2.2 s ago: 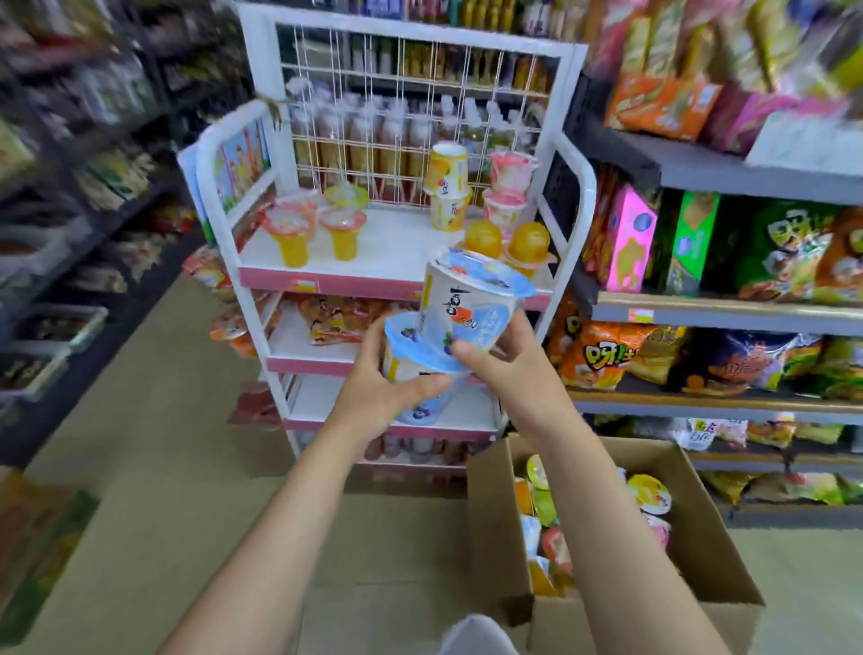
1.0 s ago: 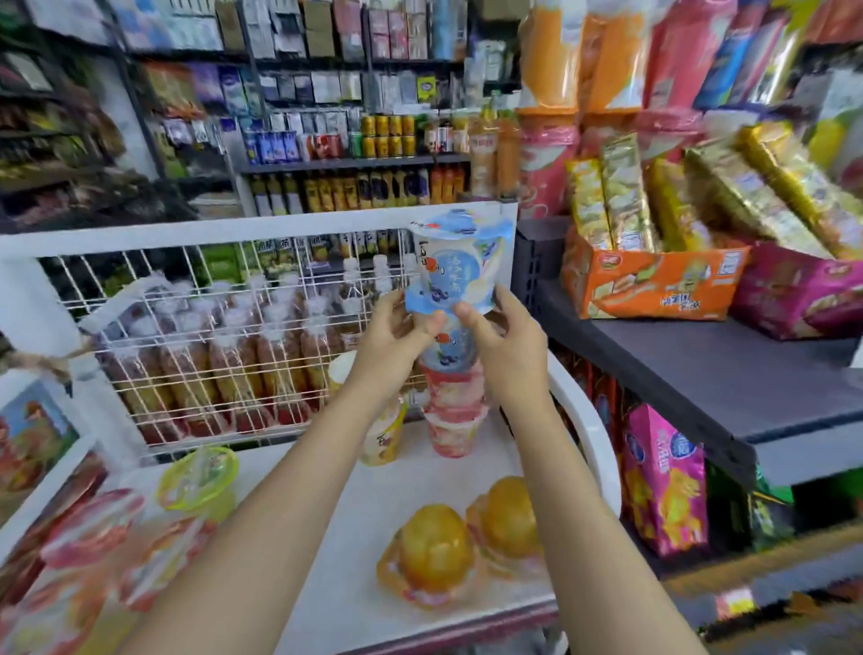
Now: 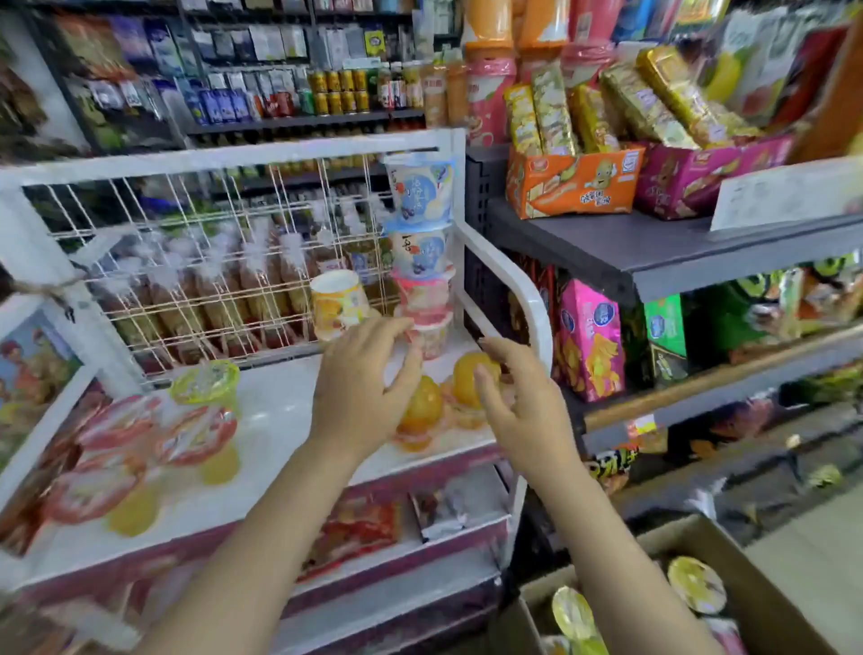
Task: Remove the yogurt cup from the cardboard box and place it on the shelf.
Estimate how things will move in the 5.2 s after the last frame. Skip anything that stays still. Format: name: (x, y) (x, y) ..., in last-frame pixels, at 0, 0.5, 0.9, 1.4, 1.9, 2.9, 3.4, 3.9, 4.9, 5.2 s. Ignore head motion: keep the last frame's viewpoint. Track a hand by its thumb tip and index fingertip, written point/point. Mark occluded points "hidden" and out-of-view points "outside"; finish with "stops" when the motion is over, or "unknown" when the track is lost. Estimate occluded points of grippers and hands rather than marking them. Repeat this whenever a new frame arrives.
pink jelly drink pouch: hidden (649, 610) (649, 610) (647, 605) (685, 635) outside outside outside (169, 504) (178, 497)
tall orange jelly cup with red lid: hidden (608, 592) (608, 592) (608, 592) (608, 592) (603, 592) (645, 617) outside (278, 394) (277, 402)
left hand: (415, 345)/(413, 324) outside outside/(682, 653) (654, 654)/(631, 605) (654, 654)/(629, 602) outside (612, 653)/outside outside (166, 480)/(148, 469) (175, 473)/(156, 462)
right hand: (478, 365)/(480, 337) outside outside (663, 636)/(669, 626) (688, 650)/(698, 646) (616, 606)/(622, 615) (661, 633)/(651, 642) outside (238, 426)/(282, 371) (249, 425)/(284, 382)

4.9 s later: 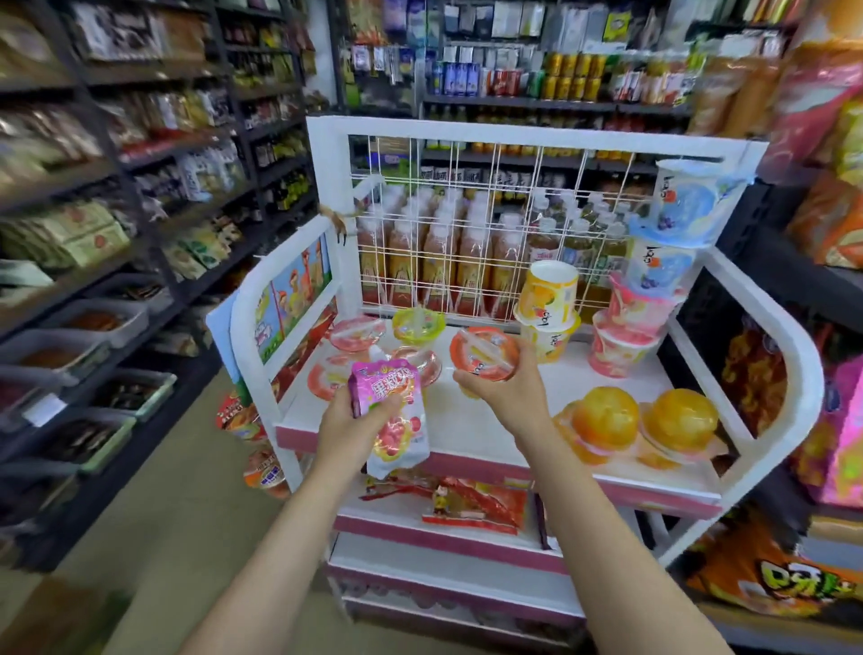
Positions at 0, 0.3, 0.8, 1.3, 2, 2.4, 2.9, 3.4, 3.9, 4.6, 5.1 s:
pink jelly drink pouch: (392, 415) (395, 411) (410, 469) (516, 600) (541, 519) stops
tall orange jelly cup with red lid: (485, 359) (469, 364) (467, 372) stops
left hand: (399, 395)/(386, 381) (401, 392)/(387, 377) (406, 434)/(405, 428) (503, 583)/(495, 563) (510, 552)/(493, 514) (514, 553)/(499, 515) outside outside outside outside outside
right hand: (455, 375)/(499, 341) (449, 376)/(483, 350) (438, 464)/(441, 460) (520, 593)/(519, 596) (542, 542)/(552, 516) (542, 536)/(553, 507) outside outside outside outside outside

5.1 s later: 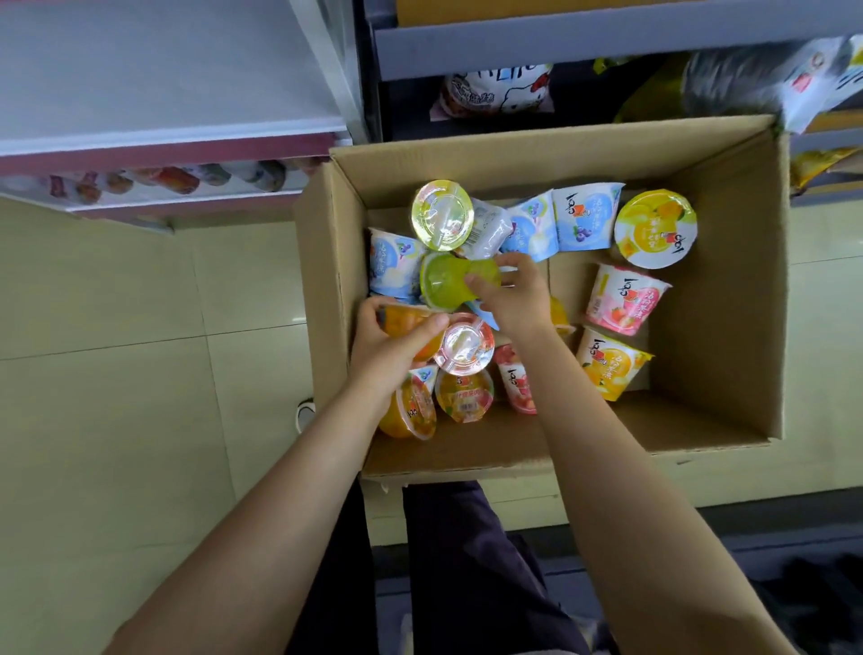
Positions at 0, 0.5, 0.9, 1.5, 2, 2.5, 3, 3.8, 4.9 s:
round orange fruit jelly cup: (407, 328) (319, 362) outside hidden hidden hidden hidden hidden hidden
green jelly cup: (458, 281) (445, 285) outside hidden hidden hidden hidden hidden hidden
left hand: (450, 315)/(406, 306) (360, 337)/(311, 312) unknown
right hand: (465, 274)/(492, 261) (467, 300)/(480, 301) unknown

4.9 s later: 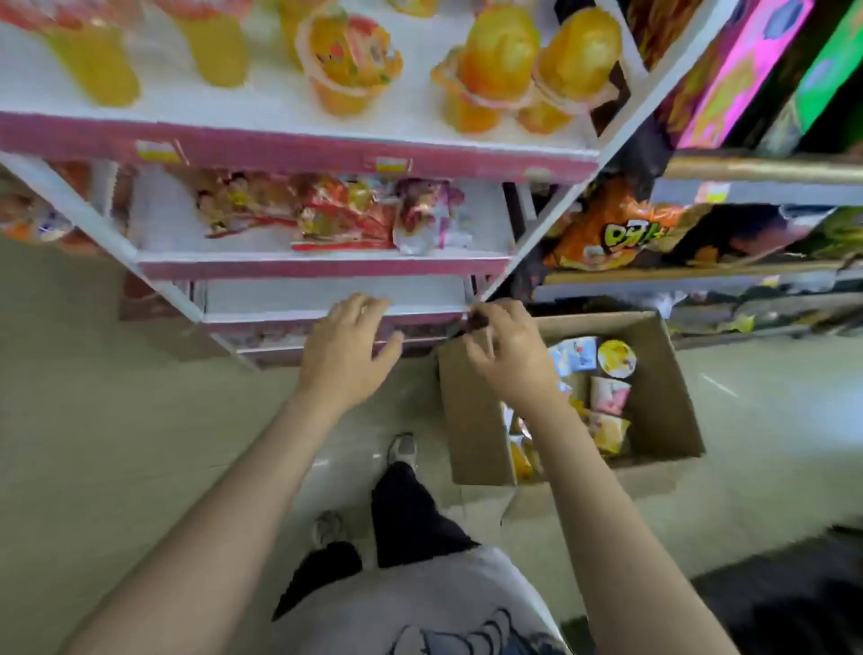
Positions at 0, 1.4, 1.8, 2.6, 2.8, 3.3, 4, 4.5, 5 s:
blue yogurt cup: hidden (495, 418) (507, 416) (467, 400) (462, 403) (469, 395) (548, 250) outside outside
blue yogurt cup: hidden (496, 378) (496, 378) (495, 377) (497, 379) (503, 389) (621, 260) outside outside
left hand: (398, 332)/(384, 308) (514, 425)/(487, 396) (514, 426)/(487, 396) (482, 388)/(452, 382) (474, 393)/(448, 391) (481, 386)/(456, 382) (573, 226)/(537, 214) outside outside
right hand: (466, 336)/(472, 318) (487, 402)/(501, 399) (501, 401)/(507, 403) (491, 377)/(493, 380) (490, 373)/(489, 382) (497, 381)/(492, 391) (679, 231)/(657, 220) outside outside

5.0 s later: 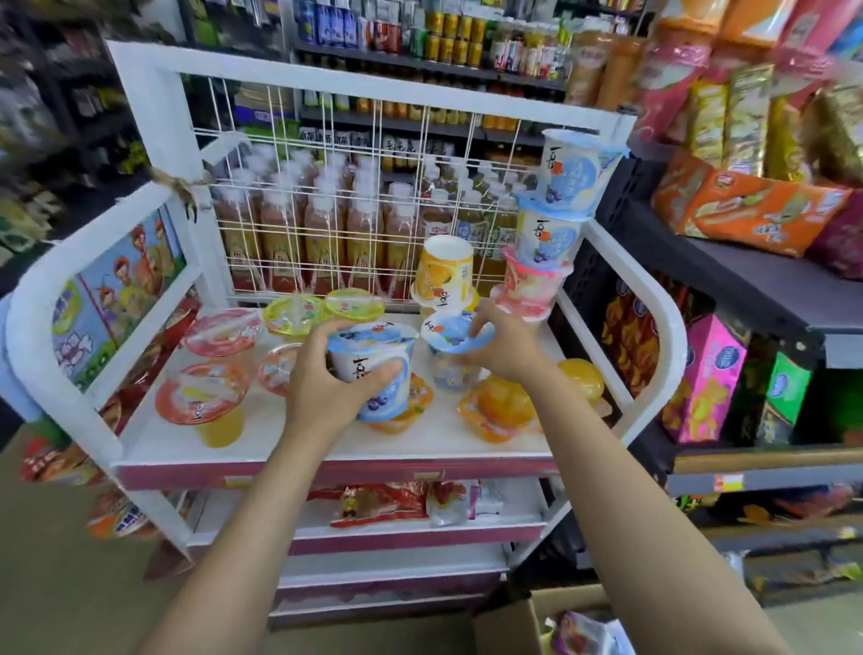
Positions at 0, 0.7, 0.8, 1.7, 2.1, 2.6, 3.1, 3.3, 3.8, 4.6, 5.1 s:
blue yogurt cup: (372, 370) (464, 330) (477, 304) stops
tall orange jelly cup with red lid: outside outside outside outside outside outside outside outside outside outside (576, 577)
pink yogurt cup: outside outside outside outside outside outside outside outside outside outside (627, 561)
left hand: (395, 361)/(355, 323) (462, 361)/(423, 269) (430, 357)/(402, 301) (566, 531)/(549, 549) outside/(561, 647) outside outside outside outside (599, 652)/outside (573, 509)/(576, 542)
right hand: (452, 354)/(471, 335) (464, 321)/(477, 279) (465, 306)/(497, 266) (615, 512)/(611, 506) outside outside outside outside outside outside (665, 555)/(657, 513)

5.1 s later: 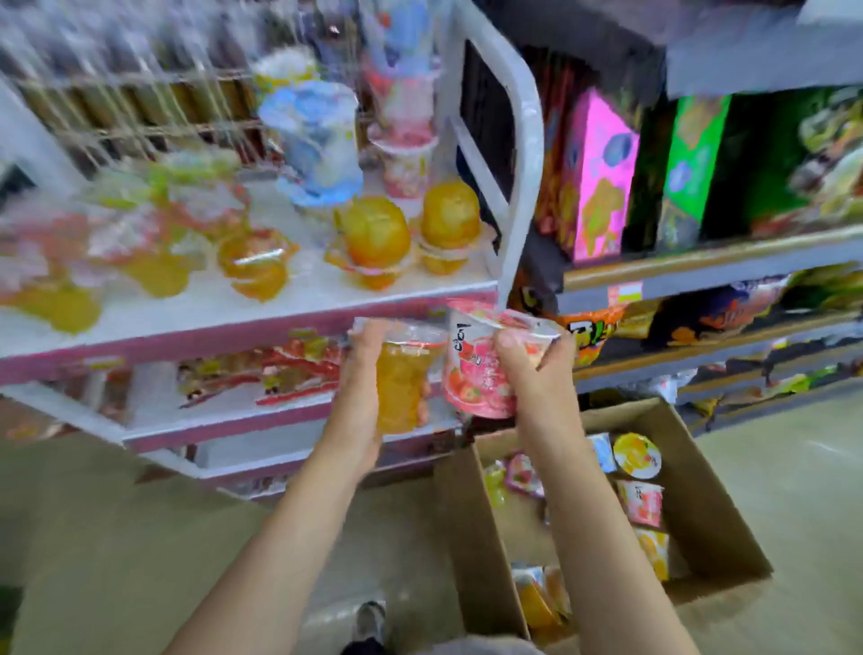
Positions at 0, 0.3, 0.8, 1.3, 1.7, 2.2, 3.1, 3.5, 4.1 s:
tall orange jelly cup with red lid: (401, 373) (158, 259) (38, 232) (1, 229) (60, 214) (126, 249) (108, 238) (81, 235) hidden
pink yogurt cup: (488, 361) (298, 249) (167, 131) (184, 118) (184, 118) (184, 118) (184, 118) (184, 118) hidden
left hand: (386, 305)/(427, 349) (126, 163)/(180, 204) (12, 174)/outside outside/(21, 182) outside/(63, 149) (48, 269)/(54, 230) (42, 265)/(36, 213) (216, 334)/(224, 320) (508, 532)/(473, 495)
right hand: (493, 336)/(519, 310) (257, 226)/(326, 193) (123, 124)/(148, 86) (60, 148)/(74, 132) (63, 213)/(70, 168) (123, 278)/(115, 206) (123, 273)/(99, 192) (301, 318)/(312, 297) (534, 536)/(544, 523)

